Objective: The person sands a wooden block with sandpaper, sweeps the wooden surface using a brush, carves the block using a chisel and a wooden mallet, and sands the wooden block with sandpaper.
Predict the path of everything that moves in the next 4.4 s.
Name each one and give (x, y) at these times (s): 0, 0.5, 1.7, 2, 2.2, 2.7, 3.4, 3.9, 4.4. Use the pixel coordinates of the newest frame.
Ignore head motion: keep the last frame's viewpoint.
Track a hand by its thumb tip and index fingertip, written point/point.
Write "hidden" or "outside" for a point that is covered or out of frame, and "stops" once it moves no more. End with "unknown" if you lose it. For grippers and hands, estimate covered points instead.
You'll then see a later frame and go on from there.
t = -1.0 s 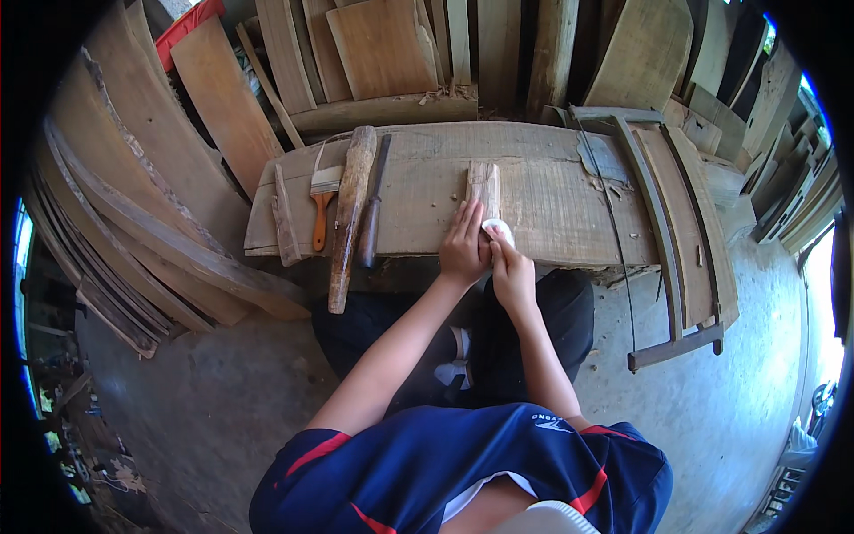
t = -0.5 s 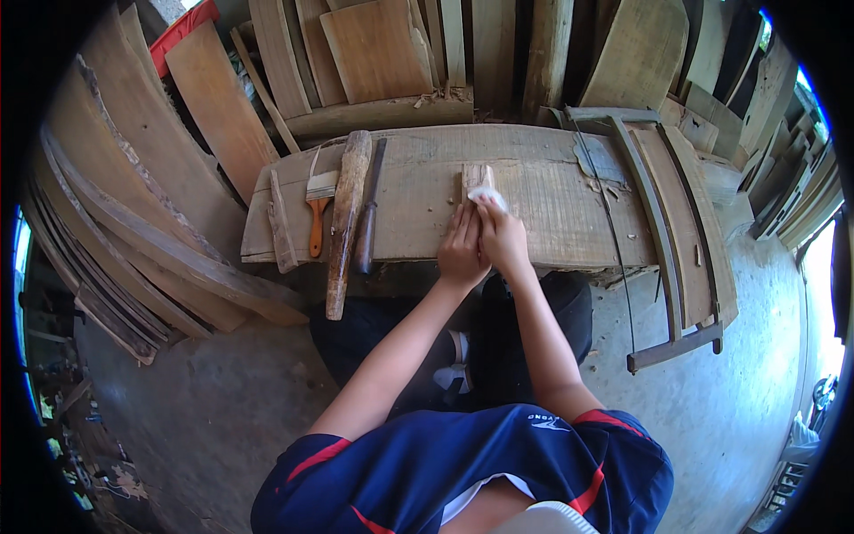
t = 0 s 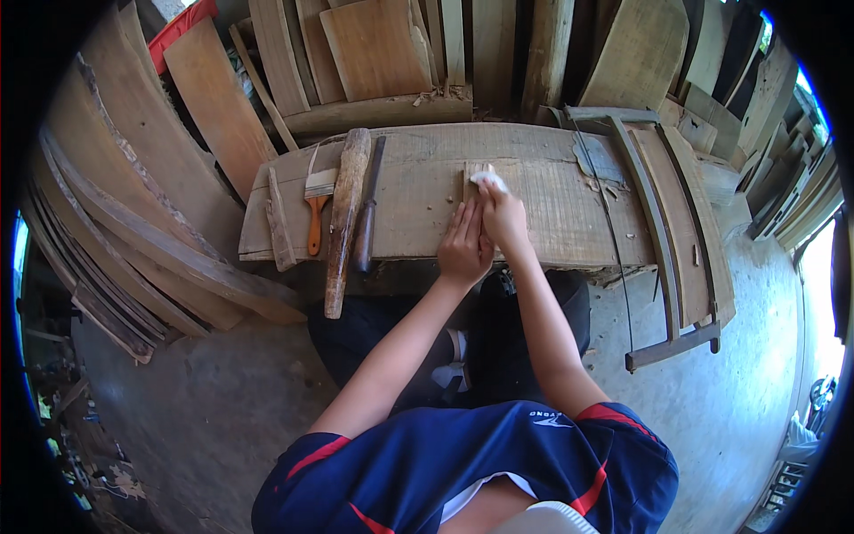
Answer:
round white-backed sandpaper: (488, 182) (548, 232) (498, 182) (480, 164) (474, 197) (469, 198) (471, 179) (470, 187) (474, 196)
short wooden block: (475, 195) (483, 199) (482, 204) (468, 195) (466, 182) (463, 183) (473, 171) (472, 176) (470, 182)
left hand: (488, 231)/(483, 203) (502, 235)/(480, 203) (491, 233)/(457, 193) (492, 226)/(451, 191) (484, 225)/(448, 193) (480, 226)/(450, 196) (488, 227)/(462, 191) (484, 226)/(457, 193) (482, 229)/(450, 194)
right hand: (486, 187)/(485, 183) (562, 236)/(545, 245) (497, 201)/(497, 187) (473, 174)/(472, 166) (467, 205)/(465, 199) (463, 204)/(461, 193) (461, 189)/(462, 185) (459, 193)/(462, 189) (467, 203)/(468, 198)

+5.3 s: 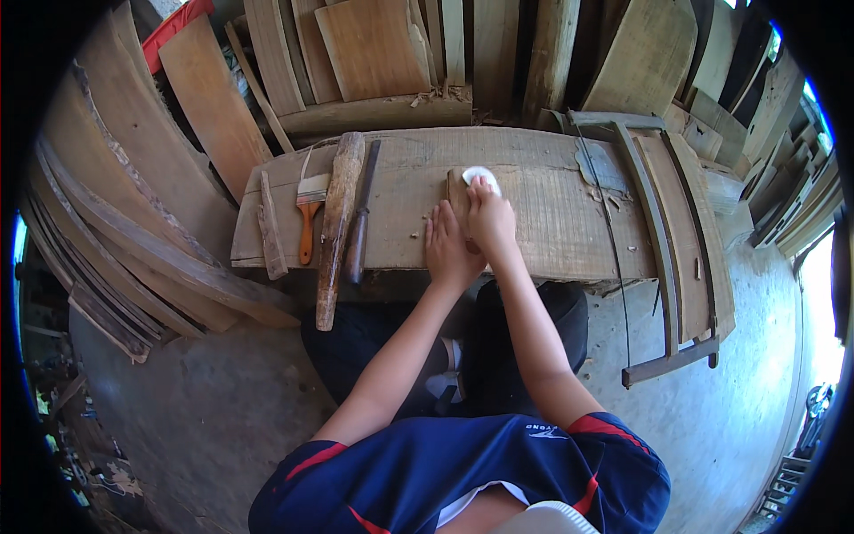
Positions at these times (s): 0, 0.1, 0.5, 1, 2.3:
round white-backed sandpaper: (482, 179) (478, 204) (482, 174) (479, 166) (479, 184)
right hand: (472, 191)/(473, 187) (468, 216)/(472, 204) (469, 184)/(471, 189) (468, 174)/(470, 178) (470, 192)/(475, 198)

